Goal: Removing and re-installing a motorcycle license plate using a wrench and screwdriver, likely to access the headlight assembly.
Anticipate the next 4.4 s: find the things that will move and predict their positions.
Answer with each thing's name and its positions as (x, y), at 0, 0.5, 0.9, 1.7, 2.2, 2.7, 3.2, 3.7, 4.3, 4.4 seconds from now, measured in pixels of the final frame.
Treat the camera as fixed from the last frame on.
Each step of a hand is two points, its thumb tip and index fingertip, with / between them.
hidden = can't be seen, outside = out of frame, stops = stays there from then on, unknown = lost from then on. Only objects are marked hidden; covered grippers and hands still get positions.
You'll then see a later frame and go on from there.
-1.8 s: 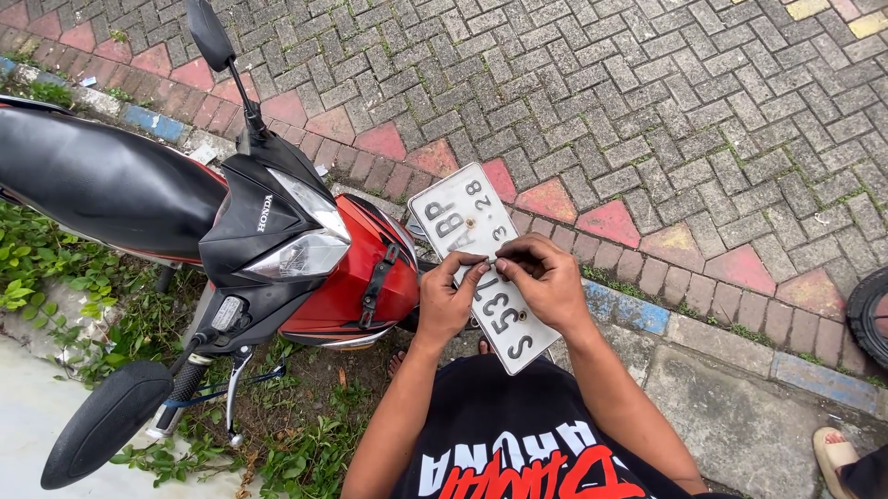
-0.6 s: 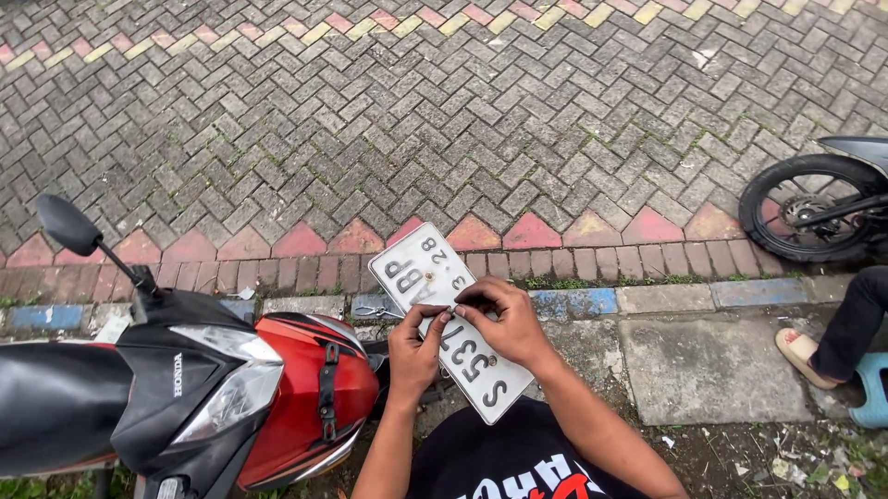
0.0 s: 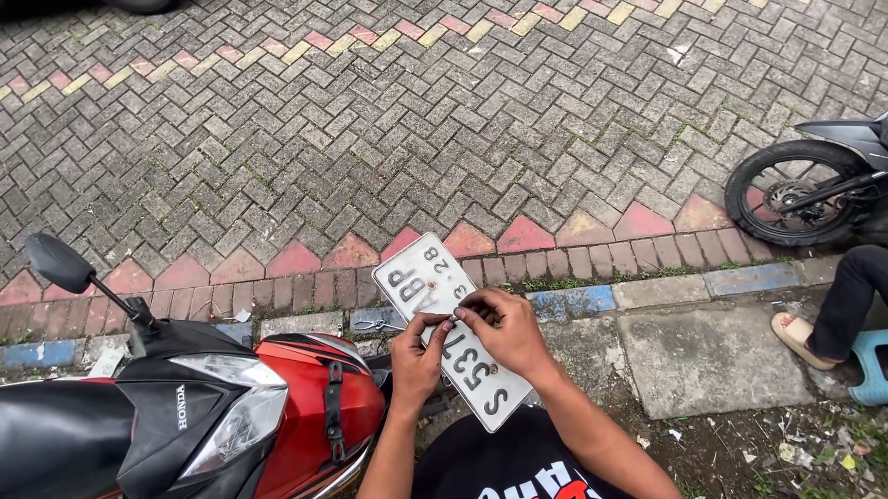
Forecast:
white license plate: (454, 330) (450, 332) (459, 339) (441, 346) (419, 351) (416, 355) (404, 363) (404, 363) (392, 360) (398, 366)
small metal bolt: (452, 317) (448, 318) (455, 324) (431, 332) (412, 338) (407, 345) (393, 351) (392, 355) hidden hidden
left hand: (448, 324)/(450, 321) (441, 323)/(443, 320) (446, 325)/(450, 323) (426, 333)/(430, 330) (404, 343)/(406, 340) (403, 347)/(405, 345) (388, 356)/(391, 353) (388, 361)/(390, 361) (381, 351)/(380, 349) (378, 361)/(377, 359)
right hand: (460, 310)/(463, 306) (458, 320)/(454, 309) (467, 322)/(461, 318) (440, 331)/(433, 334) (414, 348)/(405, 323) (409, 340)/(405, 340) (411, 386)/(407, 381) outside (305, 468)/(288, 466) (319, 423)/(298, 435)

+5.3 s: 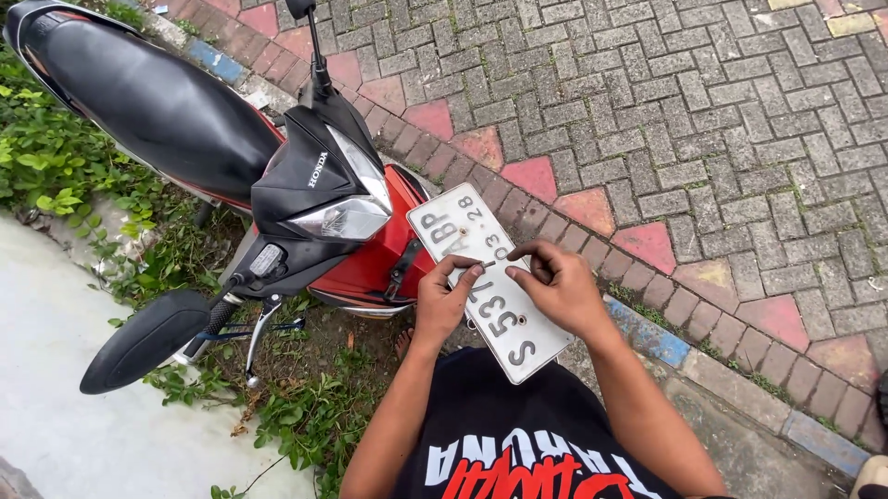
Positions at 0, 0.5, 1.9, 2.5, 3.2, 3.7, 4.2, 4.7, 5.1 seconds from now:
white license plate: (491, 281) (490, 292) (507, 259) (435, 281) (424, 288) (423, 289) (426, 288) (422, 289) (421, 293)
small silver wrench: hidden hidden (415, 308) (384, 348) (373, 348) (372, 352) (374, 347) (370, 353) (374, 356)
small metal bolt: (490, 263) (488, 276) hidden hidden (452, 260) (450, 262) (453, 260) (446, 262) (443, 264)
left hand: (480, 269)/(480, 267) (484, 277)/(485, 280) (421, 288)/(436, 281) (394, 323)/(400, 329) (390, 331)/(393, 328) (390, 334)/(392, 330) (392, 331)/(395, 329) (383, 336)/(384, 331) (384, 338)/(384, 332)
right hand: (512, 272)/(511, 256) (491, 283)/(489, 273) (542, 253)/(542, 262) (470, 280)/(465, 285) (462, 263)/(453, 258) (459, 264)/(448, 257) (462, 264)/(454, 260) (507, 248)/(507, 238) (505, 261)/(501, 260)

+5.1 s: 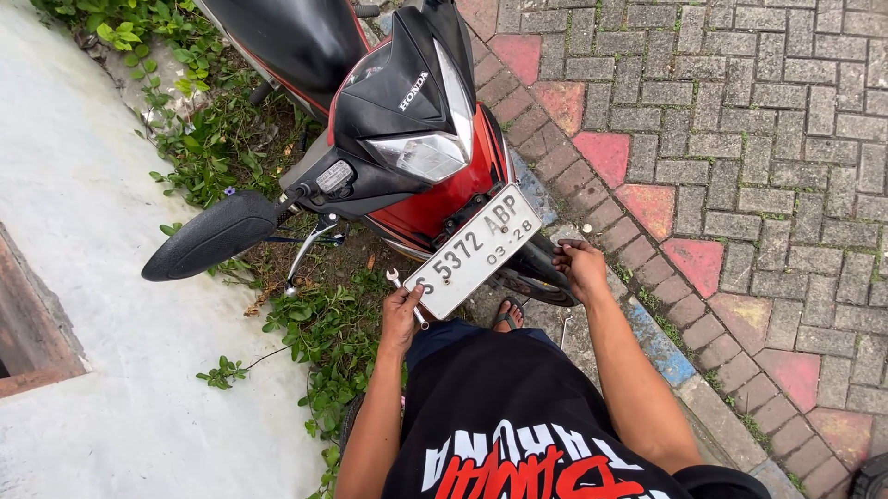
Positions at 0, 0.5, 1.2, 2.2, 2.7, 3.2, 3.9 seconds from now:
white license plate: (472, 252) (472, 261) (480, 227) (470, 212) (458, 207) (465, 210) (469, 208)
small silver wrench: (408, 299) (407, 301) (412, 266) (406, 248) (392, 244) (382, 266) hidden
small metal bolt: (504, 230) (502, 240) hidden hidden (478, 189) (490, 191) hidden
left hand: (423, 285)/(424, 279) (422, 289)/(425, 284) (434, 269)/(435, 263) (424, 255)/(428, 253) (414, 238)/(414, 254) (407, 270)/(406, 275) (483, 222)/(482, 227)
right hand: (565, 244)/(560, 241) (519, 248)/(538, 223) (510, 215)/(532, 190) (499, 198)/(520, 175) (488, 192)/(518, 178) (494, 193)/(520, 178) (503, 196)/(525, 180)

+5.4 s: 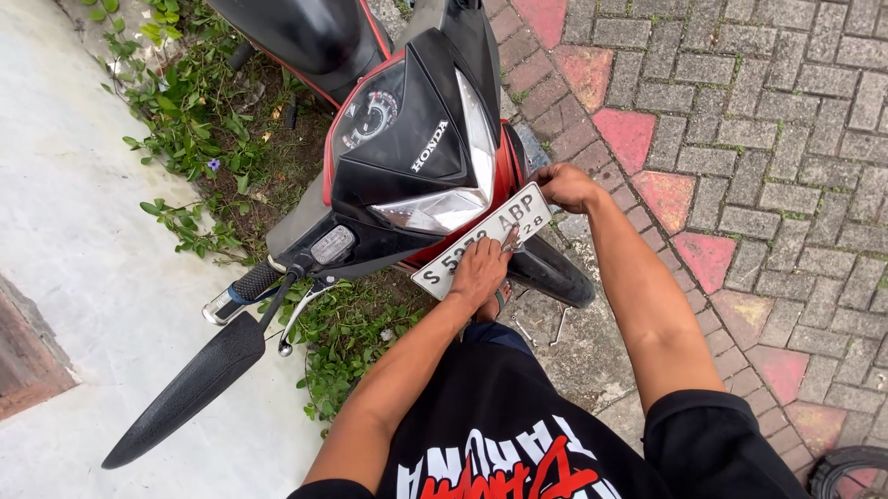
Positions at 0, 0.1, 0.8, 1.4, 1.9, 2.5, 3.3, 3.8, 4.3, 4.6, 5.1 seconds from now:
white license plate: (481, 241) (482, 243) (486, 243) (483, 242) (486, 241) (509, 256) (526, 242) (542, 246) (543, 231) (536, 228) (550, 228)
left hand: (501, 252)/(498, 263) (500, 252)/(497, 264) (507, 254)/(503, 263) (499, 258)/(495, 264) (499, 262)/(500, 251) (516, 273)/(515, 263) (545, 251)/(521, 231) (568, 238)/(537, 232) (565, 230)/(539, 223) stops
right hand: (530, 201)/(528, 189) (535, 198)/(527, 188) (525, 208)/(513, 201) (564, 212)/(570, 209) (596, 451)/(592, 453) (702, 406)/(697, 405) (869, 409)/(866, 407) (757, 212)/(740, 209) (554, 190)/(545, 169) (551, 180)/(547, 176) (524, 193)/(522, 191)

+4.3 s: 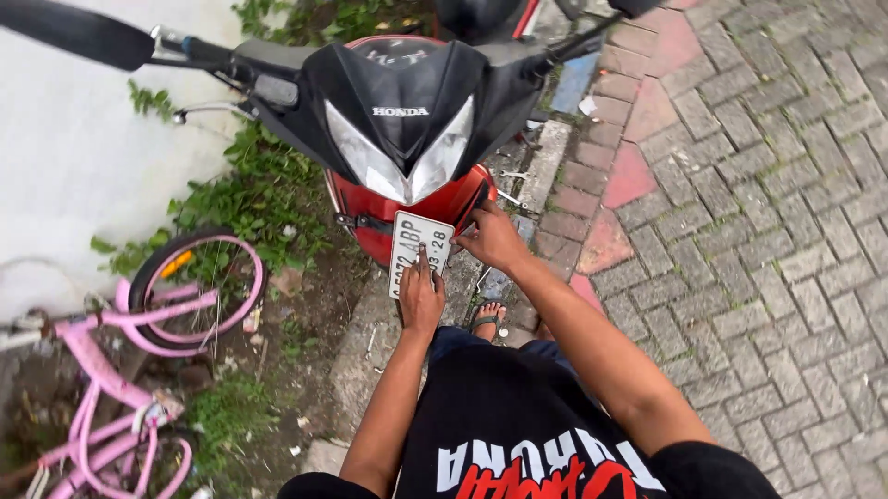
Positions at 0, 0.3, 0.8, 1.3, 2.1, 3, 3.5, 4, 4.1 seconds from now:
white license plate: (420, 256) (419, 250) (427, 262) (389, 232) stops
left hand: (433, 273)/(423, 249) (439, 272)/(425, 248) (439, 275)/(429, 252) (437, 271)/(421, 254) (424, 250)/(420, 255) stops
right hand: (452, 239)/(465, 224) (465, 238)/(467, 234) (440, 224)/(443, 223) (454, 270)/(460, 271) (451, 273)/(457, 275) (457, 245)/(447, 239) (450, 249)/(442, 238) (437, 241)/(434, 241) (436, 239)/(433, 240)

